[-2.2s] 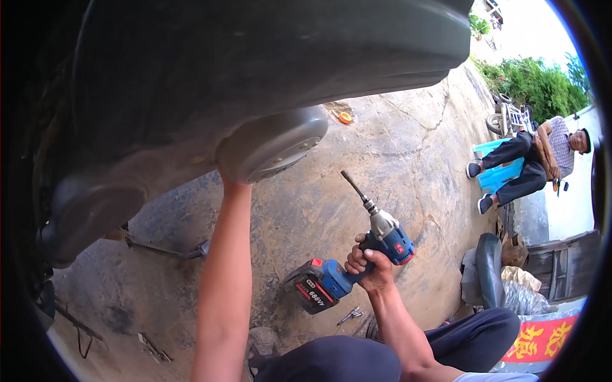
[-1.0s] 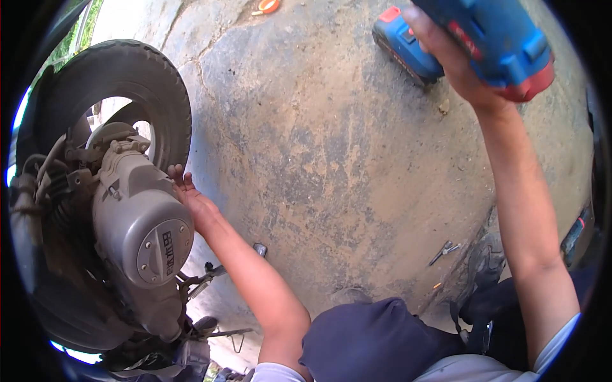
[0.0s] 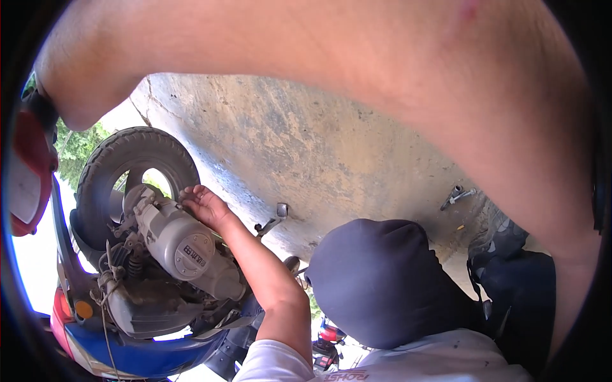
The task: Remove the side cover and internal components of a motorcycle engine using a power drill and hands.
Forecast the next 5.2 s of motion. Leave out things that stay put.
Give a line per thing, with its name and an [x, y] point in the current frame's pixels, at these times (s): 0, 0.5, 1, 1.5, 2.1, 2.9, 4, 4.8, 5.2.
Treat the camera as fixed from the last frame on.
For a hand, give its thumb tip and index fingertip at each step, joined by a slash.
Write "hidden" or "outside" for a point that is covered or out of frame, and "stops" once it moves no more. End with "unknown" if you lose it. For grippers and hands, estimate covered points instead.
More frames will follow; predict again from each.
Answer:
blue cordless impact drill: [29, 167] [113, 127] [235, 210] [229, 221] [230, 220] [234, 221] [227, 229] stops
left hand: [178, 204]/[177, 198] [192, 187]/[189, 181] [186, 212]/[178, 200] [189, 207]/[180, 191] unknown
right hand: [186, 197]/[182, 189] [179, 81]/[172, 72] [248, 213]/[243, 205] [244, 217]/[239, 205] [247, 214]/[242, 203] [249, 211]/[244, 198] [246, 215]/[240, 201] stops

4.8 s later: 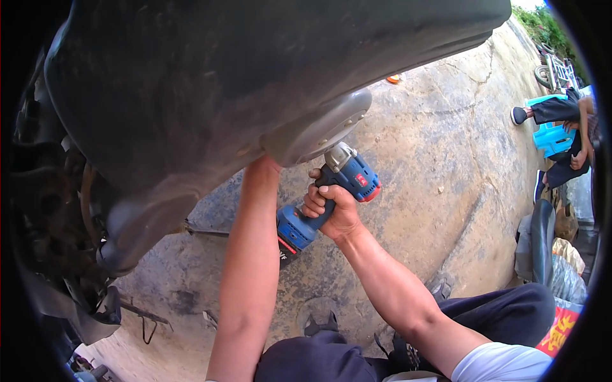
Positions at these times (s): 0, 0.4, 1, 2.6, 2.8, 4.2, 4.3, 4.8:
blue cordless impact drill: [343, 179] [344, 178] [387, 193] [496, 144] stops
handful of steel bolts: hidden hidden hidden hidden hidden [274, 317] [251, 329] [257, 310]
left hand: [261, 109]/[278, 99] [269, 112]/[277, 99] [310, 126]/[316, 117] [244, 68]/[192, 70] [225, 60]/[189, 67] [268, 312]/[266, 293] [249, 328]/[247, 313] [234, 287]/[236, 277]
right hand: [322, 190]/[313, 175] [323, 189]/[315, 174] [365, 208]/[351, 192] [487, 185]/[490, 170] [483, 222]/[481, 209] [316, 125]/[311, 122] [296, 110]/[286, 113] [300, 102]/[294, 111]

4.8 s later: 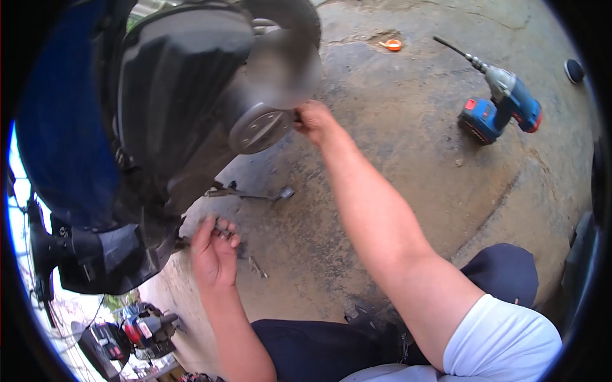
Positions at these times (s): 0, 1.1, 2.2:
handful of steel bolts: [222, 232] [201, 195] [273, 269]
long steel bolts: hidden [326, 158] [287, 265]
left hand: [210, 217]/[213, 213] [206, 193]/[211, 194] [280, 269]/[278, 269]
right hand: [290, 98]/[289, 105] [329, 160]/[328, 160] [288, 270]/[293, 271]

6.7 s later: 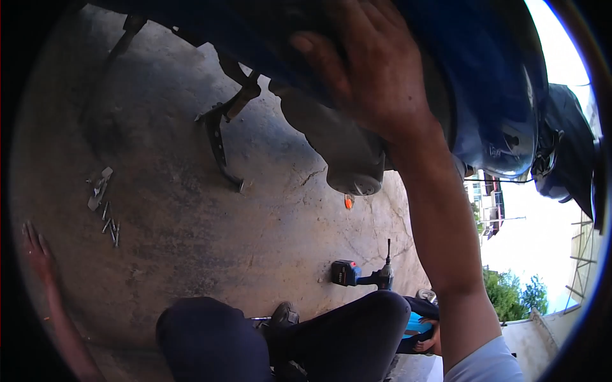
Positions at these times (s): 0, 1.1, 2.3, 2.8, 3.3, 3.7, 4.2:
gray engine side cover: [335, 138] [335, 138] [322, 143] [324, 139] [325, 141] stops
left hand: [35, 240]/[25, 226] [260, 47]/[247, 48] [267, 39]/[250, 40] [271, 33]/[249, 31] [276, 44]/[257, 45] stops
right hand: [294, 34]/outside [371, 166]/[346, 167] [360, 163]/[343, 158] [358, 164]/[341, 162] [358, 165]/[346, 158] stops

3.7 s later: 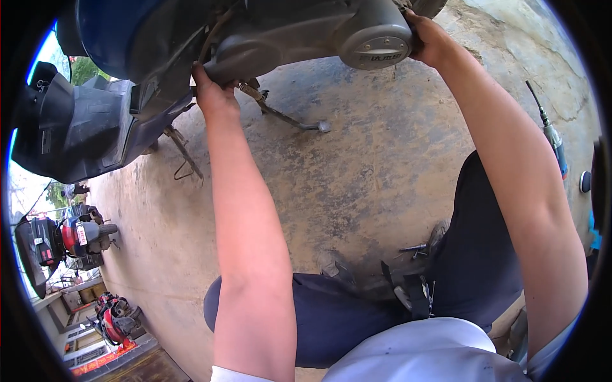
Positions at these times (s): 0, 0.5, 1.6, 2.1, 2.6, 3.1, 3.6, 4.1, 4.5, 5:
gray engine side cover: [306, 40] [311, 39] [284, 44] [288, 43] [289, 43] [299, 41] [304, 39] [307, 40] [309, 38] [286, 43]
left hand: [193, 62]/[204, 60] [195, 61]/[205, 58] [200, 60]/[210, 56] [198, 65]/[210, 59] [190, 76]/[204, 58] [182, 82]/[204, 55] [189, 75]/[209, 52] [200, 72]/[213, 52] [202, 78]/[219, 60] [222, 71]/[243, 54]
right hand: [403, 8]/[391, 17] [408, 10]/[396, 20] outside/[274, 7] outside [266, 24]/[280, 29] [374, 27]/[407, 15] [406, 8]/[404, 22] [414, 15]/[405, 25] [416, 10]/[411, 18] [408, 18]/outside

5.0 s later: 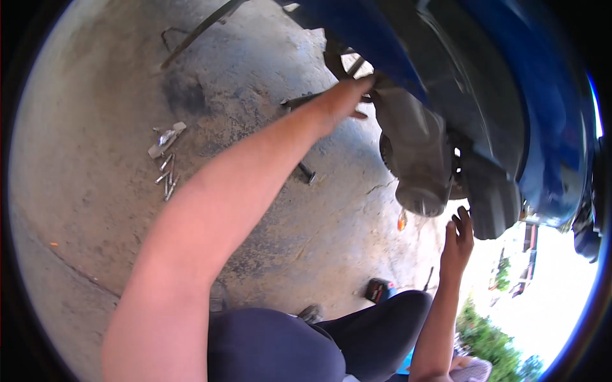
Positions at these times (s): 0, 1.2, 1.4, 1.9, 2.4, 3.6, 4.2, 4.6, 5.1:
gray engine side cover: [413, 148] [413, 148] [413, 148] [413, 148] [413, 148] [414, 155] [421, 159] [419, 156] [411, 150]
left hand: [377, 79]/[384, 88] [397, 135]/[397, 119] [397, 137]/[396, 121] [385, 131]/[387, 120] [415, 104]/[405, 85] [408, 62]/[381, 54] [407, 70]/[385, 64] [410, 66]/[386, 64] [404, 55]/[380, 47]
right hand: [459, 223]/[464, 210] [507, 131]/[542, 92] [492, 125]/[531, 81] [456, 109]/[489, 56] [454, 211]/[437, 207] [436, 197]/[417, 191] [439, 197]/[421, 190] [436, 193]/[418, 193] [433, 197]/[413, 198]

